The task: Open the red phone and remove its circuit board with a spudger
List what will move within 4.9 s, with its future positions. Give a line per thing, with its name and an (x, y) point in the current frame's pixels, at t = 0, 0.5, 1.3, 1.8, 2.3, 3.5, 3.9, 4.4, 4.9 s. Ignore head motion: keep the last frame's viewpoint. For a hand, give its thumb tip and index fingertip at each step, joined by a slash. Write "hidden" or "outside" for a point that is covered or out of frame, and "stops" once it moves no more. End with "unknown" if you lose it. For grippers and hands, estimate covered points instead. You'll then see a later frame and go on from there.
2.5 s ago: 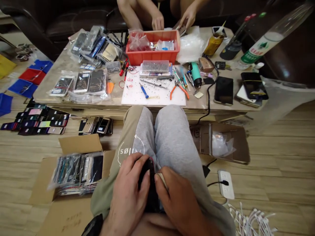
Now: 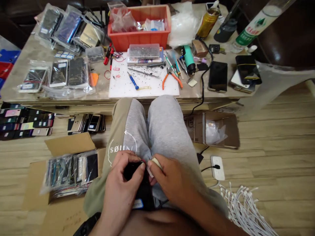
smartphone body with black screen: (140, 186) (139, 182) (137, 172) (136, 162) (136, 158) (131, 151) stops
small cream pry tool: (157, 163) hidden hidden (140, 161) (139, 153) (138, 143) hidden hidden hidden
left hand: (143, 163)/(142, 165) (142, 158)/(141, 163) (137, 160)/(135, 165) (132, 129)/(128, 135) (135, 131)/(131, 133) (131, 123)/(126, 124) (132, 125)/(129, 125) (134, 128)/(131, 129) (132, 126)/(130, 127)
right hand: (151, 161)/(154, 175) (151, 172)/(147, 186) (147, 183)/(147, 195) (143, 151)/(145, 162) (142, 148)/(141, 155) (141, 143)/(143, 152) (138, 157)/(142, 157) (139, 166)/(142, 159) (135, 160)/(138, 156)

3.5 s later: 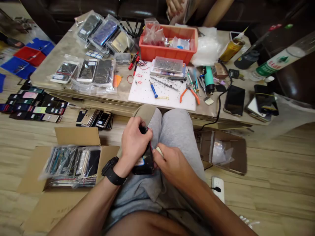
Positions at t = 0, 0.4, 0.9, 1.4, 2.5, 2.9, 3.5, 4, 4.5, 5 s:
smartphone body with black screen: (145, 156) (144, 155) (146, 159) (145, 157) (139, 134) (144, 143) (150, 155) (150, 152) (141, 145) (142, 147)
red phone back cover: hidden hidden hidden hidden hidden (154, 149) (153, 160) (161, 149) (164, 144) (165, 146)
small cream pry tool: (159, 151) hidden hidden hidden (169, 95) (171, 93) stops
left hand: (148, 129)/(144, 129) (148, 130)/(146, 131) (150, 134)/(148, 135) (149, 132)/(148, 132) (142, 131)/(141, 130) unknown
right hand: (154, 150)/(156, 160) (148, 163)/(151, 164) (147, 172)/(150, 165) (144, 166)/(147, 162) (168, 88)/(167, 93) (152, 140)/(143, 132) (149, 148)/(149, 124) (153, 140)/(155, 124) (162, 131)/(156, 122) (170, 130)/(158, 132)

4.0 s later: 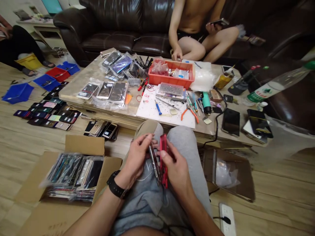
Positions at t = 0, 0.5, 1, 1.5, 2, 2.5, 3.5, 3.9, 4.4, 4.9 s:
smartphone body with black screen: (154, 162) (147, 156) (147, 158) (150, 160) (146, 149) (172, 144) (178, 89) (177, 89) (178, 90) (181, 95)
red phone back cover: (164, 161) (167, 156) (168, 158) (166, 155) (156, 138) (159, 139) (167, 88) (166, 87) (168, 88) (171, 89)
teal electric screwdriver: (206, 102) (206, 102) (206, 102) (206, 102) (206, 102) (206, 102) (212, 96) (214, 93) (215, 68) (201, 81)
left hand: (155, 135)/(156, 135) (138, 131)/(148, 129) (135, 134)/(148, 131) (137, 135)/(148, 131) (132, 130)/(131, 123) (154, 129)/(166, 133) (173, 86)/(180, 85) (170, 83)/(180, 81) (174, 84)/(183, 85) (175, 85)/(188, 90)
right hand: (158, 151)/(159, 137) (166, 144)/(160, 136) (172, 144)/(162, 145) (164, 139)/(158, 142) (155, 154)/(151, 145) (179, 126)/(173, 130) unknown

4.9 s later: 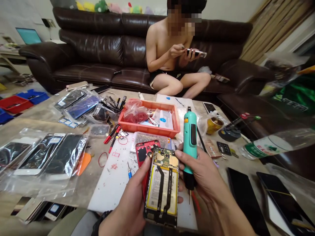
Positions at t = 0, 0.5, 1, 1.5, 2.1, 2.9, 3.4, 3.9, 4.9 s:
smartphone body with black screen: (163, 185) (162, 189) (169, 203) (173, 216) (174, 220) (171, 213) (169, 210) (170, 212) (163, 204)
red phone back cover: (146, 164) (146, 161) (153, 168) (156, 171) (155, 173) (153, 172) (152, 170) (153, 170) (146, 167)
teal electric screwdriver: (190, 146) (185, 147) (277, 160) (263, 167) (254, 168) (261, 168) (258, 162) (262, 165) (289, 164)
left hand: (152, 158)/(174, 166) (151, 158)/(174, 167) (159, 168)/(184, 187) (166, 174)/(180, 179) (166, 175)/(174, 178) (165, 171)/(173, 176) (162, 173)/(174, 176) (163, 174)/(173, 178) (158, 171)/(178, 180)

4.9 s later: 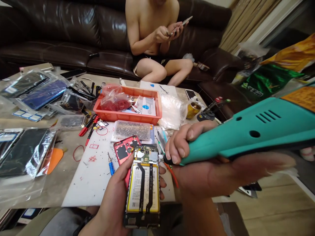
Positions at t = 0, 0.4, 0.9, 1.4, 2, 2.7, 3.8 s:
smartphone body with black screen: (143, 186) (143, 187) (143, 187) (142, 187) (145, 190) (144, 192) (143, 194)
teal electric screwdriver: (249, 131) (244, 129) (241, 131) (245, 129) (259, 135) (262, 137) (264, 137)
left hand: (138, 157)/(158, 162) (137, 157)/(157, 165) (137, 158)/(156, 164) (137, 157)/(159, 168) (140, 160)/(162, 175) (140, 161)/(161, 173) (141, 163)/(161, 176)
right hand: (288, 145)/(193, 139) (274, 143)/(187, 138) unknown

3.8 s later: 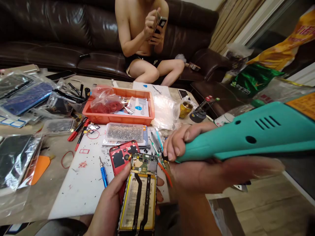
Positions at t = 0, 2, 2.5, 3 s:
smartphone body with black screen: (138, 197) (144, 199) stops
teal electric screwdriver: (249, 134) (240, 138) (238, 143) hidden
left hand: (135, 165)/(156, 178) (140, 164)/(154, 166) (141, 165)/(156, 168) (139, 165)/(156, 171)

